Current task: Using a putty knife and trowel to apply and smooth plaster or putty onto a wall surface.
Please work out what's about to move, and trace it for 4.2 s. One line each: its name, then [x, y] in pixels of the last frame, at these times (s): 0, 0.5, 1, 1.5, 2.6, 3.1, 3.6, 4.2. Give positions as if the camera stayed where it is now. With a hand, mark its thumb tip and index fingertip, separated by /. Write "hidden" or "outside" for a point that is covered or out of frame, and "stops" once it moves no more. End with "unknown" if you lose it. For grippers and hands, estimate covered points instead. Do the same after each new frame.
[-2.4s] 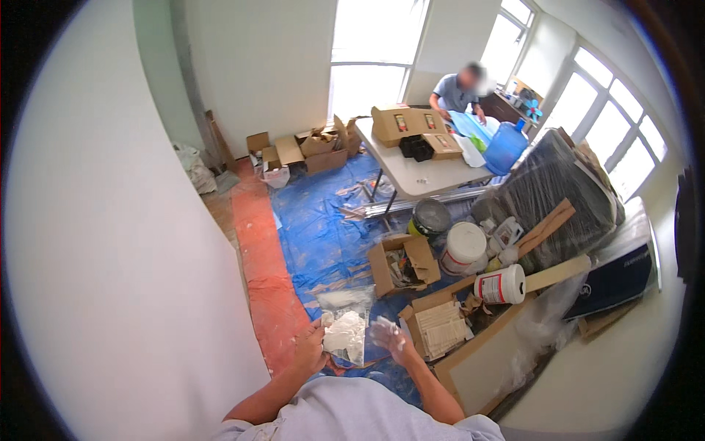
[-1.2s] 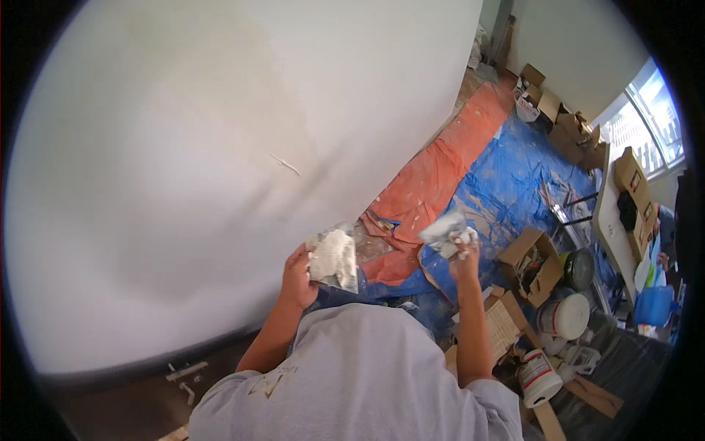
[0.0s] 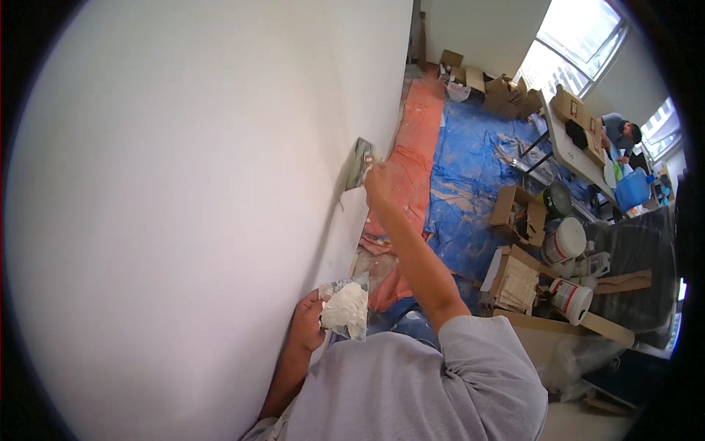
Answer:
wide metal scraper heaped with putty: [345, 308] [343, 310] [344, 311] [350, 302] [345, 284] [357, 289] [320, 297] [303, 306]
flat metal putty knife: [359, 164] [373, 63] [351, 225] [347, 148] [378, 288] [384, 286] [388, 274] [354, 243]
left hand: [329, 302]/[339, 294] [327, 300]/[338, 292] [326, 302]/[336, 295] [331, 295]/[342, 286] [330, 290]/[334, 275] [338, 280]/[348, 271] [315, 298]/[316, 286] [288, 299]/[293, 292]
right hand: [370, 158]/[364, 161] [383, 82]/[386, 74] [354, 217]/[350, 218] [356, 122]/[347, 126] [387, 299]/[375, 291] [407, 293]/[386, 294] [400, 283]/[389, 280] [355, 246]/[353, 247]

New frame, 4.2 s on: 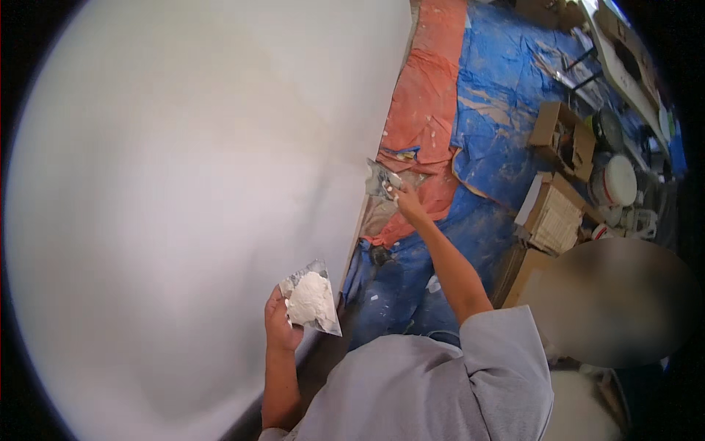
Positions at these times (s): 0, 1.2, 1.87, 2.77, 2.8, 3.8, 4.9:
wide metal scraper heaped with putty: [311, 299] [310, 300] [315, 289] [292, 253] [287, 253] [315, 268] [296, 278]
flat metal putty knife: [381, 181] [342, 175] [361, 163] [381, 259] [392, 247] [357, 177] [293, 83]
left hand: [287, 293]/[296, 278] [291, 293]/[299, 283] [293, 285]/[303, 272] [265, 255]/[274, 237] [256, 255]/[264, 236] [292, 259]/[299, 250] [263, 261]/[277, 242]
right hand: [383, 186]/[381, 186] [346, 167]/[343, 171] [370, 183]/[363, 169] [410, 267]/[387, 258] [412, 260]/[396, 245] [355, 181]/[358, 176] [290, 63]/[295, 66]

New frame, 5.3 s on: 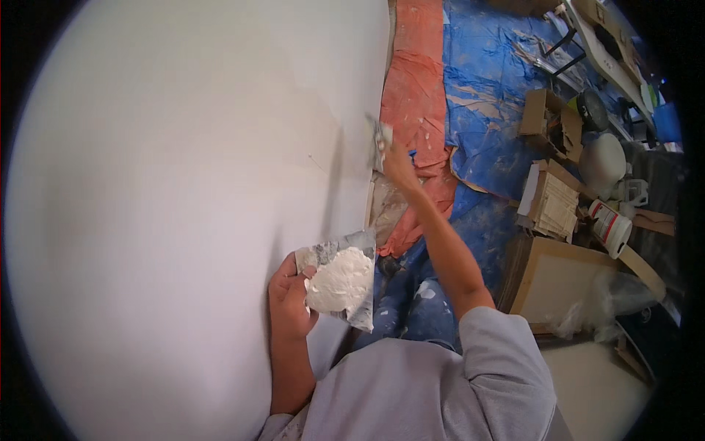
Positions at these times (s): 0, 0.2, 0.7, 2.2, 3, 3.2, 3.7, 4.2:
wide metal scraper heaped with putty: [339, 280] [341, 279] [357, 285] [342, 277] [349, 281] [344, 291] [345, 314] [343, 310]
flat metal putty knife: [378, 143] [367, 178] [351, 170] [471, 406] [385, 173] [358, 173] [298, 113] hidden
left hand: [308, 271]/[317, 255] [312, 269]/[320, 256] [325, 274]/[337, 261] [302, 287]/[316, 253] [318, 279]/[325, 259] [318, 287]/[326, 270] [321, 307]/[330, 293] [319, 307]/[326, 292]
right hand: [376, 143]/[376, 139] [368, 173]/[371, 172] [353, 157]/[348, 160] [529, 383]/[516, 433] [384, 174]/[382, 173] [360, 169]/[357, 171] [302, 77]/[285, 90] unknown

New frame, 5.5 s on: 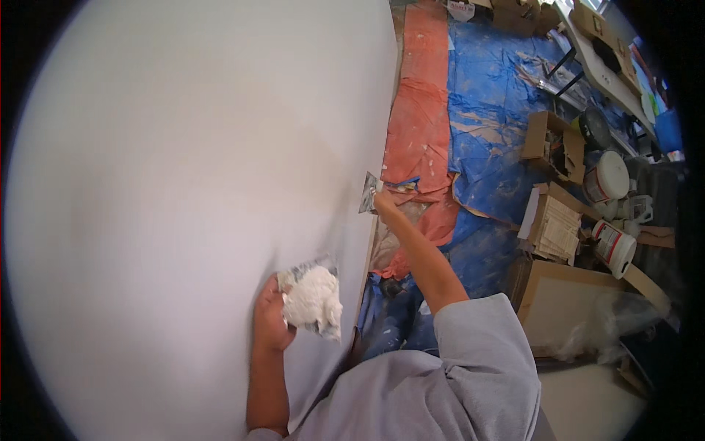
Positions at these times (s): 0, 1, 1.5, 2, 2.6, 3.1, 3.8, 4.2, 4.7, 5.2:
wide metal scraper heaped with putty: [312, 297] [311, 303] [301, 312] [297, 309] [287, 307] [310, 326] [289, 324] [284, 329] [335, 347] [381, 340]
flat metal putty knife: [370, 193] [332, 163] [147, 33] [294, 157] [346, 205] [294, 155] hidden [329, 377] [429, 252] [452, 238]
left hand: [288, 288]/[298, 272] [285, 292]/[296, 280] [272, 302]/[284, 288] [265, 300]/[279, 286] [263, 298]/[271, 282] [279, 309]/[294, 296] [264, 323]/[271, 303] [263, 344]/[264, 320] [331, 366]/[312, 349] [351, 357]/[350, 342]
right hand: [371, 187]/[371, 188] [337, 143]/[330, 149] unknown

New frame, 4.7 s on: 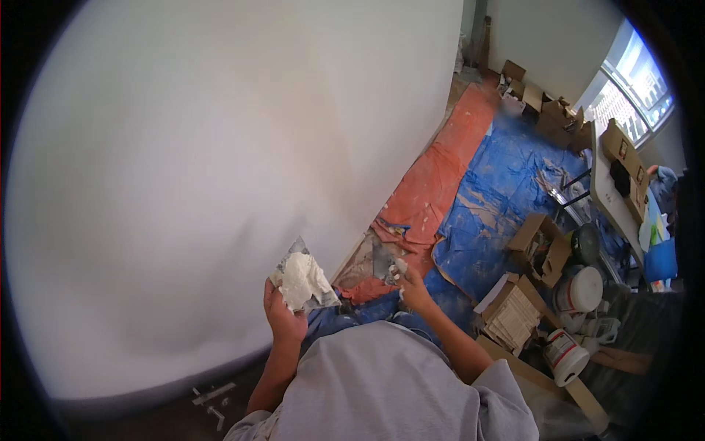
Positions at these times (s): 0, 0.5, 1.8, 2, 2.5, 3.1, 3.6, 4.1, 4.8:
wide metal scraper heaped with putty: [303, 279] [331, 297] [336, 282] [334, 283] [340, 265] [344, 267] [357, 267] [353, 277] [354, 290]
flat metal putty knife: [387, 262] [404, 255] [362, 294] [368, 295] [360, 298] [364, 245] [375, 250] [372, 273] [366, 282]
left hand: [295, 290]/[288, 274] [307, 299]/[311, 289] [333, 283]/[338, 278] [323, 282]/[329, 277] [295, 281]/[327, 254] [292, 265]/[331, 245] [343, 239]/[352, 247] [346, 267]/[350, 271] [332, 270]/[331, 272]
right hand: [392, 278]/[390, 262] [413, 257]/[404, 249] [367, 278]/[358, 276] [374, 276]/[366, 274] [367, 294]/[364, 284] [378, 253]/[366, 242] [382, 257]/[374, 252] [369, 274]/[365, 271] [364, 279]/[362, 281]

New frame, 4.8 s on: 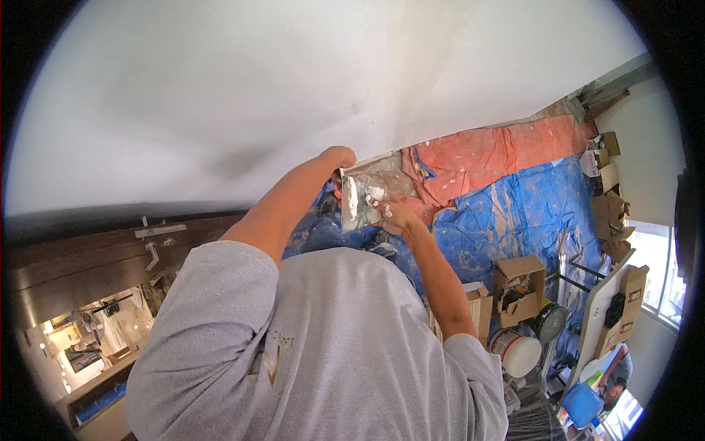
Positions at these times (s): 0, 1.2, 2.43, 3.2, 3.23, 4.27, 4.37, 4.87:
wide metal scraper heaped with putty: [350, 202] [338, 167] [340, 181] [338, 200] [337, 201] [333, 208] [333, 206] [317, 176]
flat metal putty knife: [369, 205] [397, 185] [396, 181] [378, 189] [377, 192] [368, 200] [366, 205] [381, 214]
left hand: [342, 168]/[340, 170] [309, 158]/[317, 155] [309, 167]/[320, 161] [320, 169]/[336, 169] [323, 170]/[340, 171] [332, 167]/[344, 173] [332, 166]/[344, 171] [298, 152]/[309, 150]
right hand: [370, 201]/[366, 201] [396, 213]/[396, 191] [401, 216]/[401, 185] [405, 220]/[375, 202] [407, 225]/[374, 208] [388, 250]/[352, 238] [391, 248]/[353, 238] [418, 230]/[394, 213]

